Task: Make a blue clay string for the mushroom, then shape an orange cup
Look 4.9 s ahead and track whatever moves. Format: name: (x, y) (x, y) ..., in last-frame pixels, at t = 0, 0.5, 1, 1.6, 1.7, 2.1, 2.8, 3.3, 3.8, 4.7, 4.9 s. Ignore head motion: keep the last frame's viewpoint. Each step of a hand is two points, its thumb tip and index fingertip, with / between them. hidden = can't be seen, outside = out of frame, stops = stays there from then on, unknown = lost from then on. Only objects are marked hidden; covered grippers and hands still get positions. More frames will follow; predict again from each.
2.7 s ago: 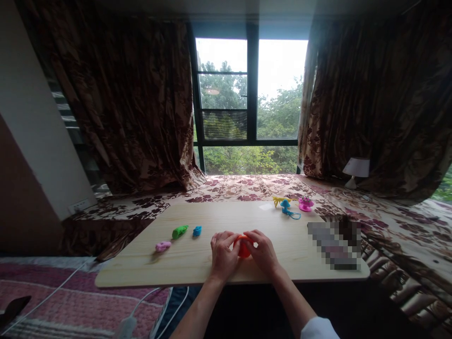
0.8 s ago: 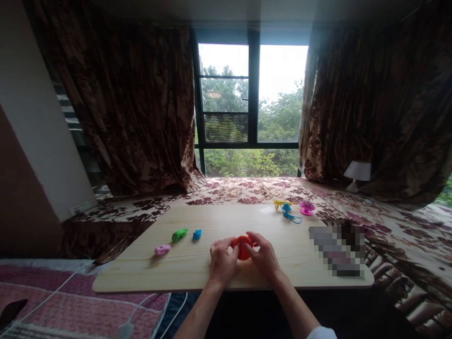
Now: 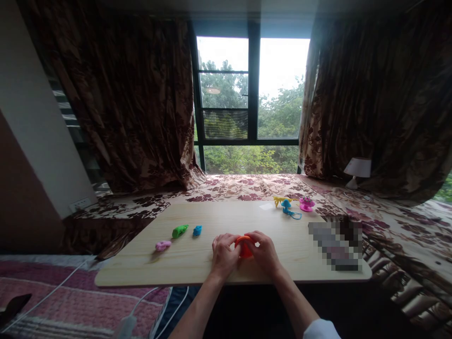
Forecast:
right hand: (247, 241)/(243, 238) (248, 239)/(244, 237) (249, 236)/(247, 229) (249, 240)/(244, 238) stops

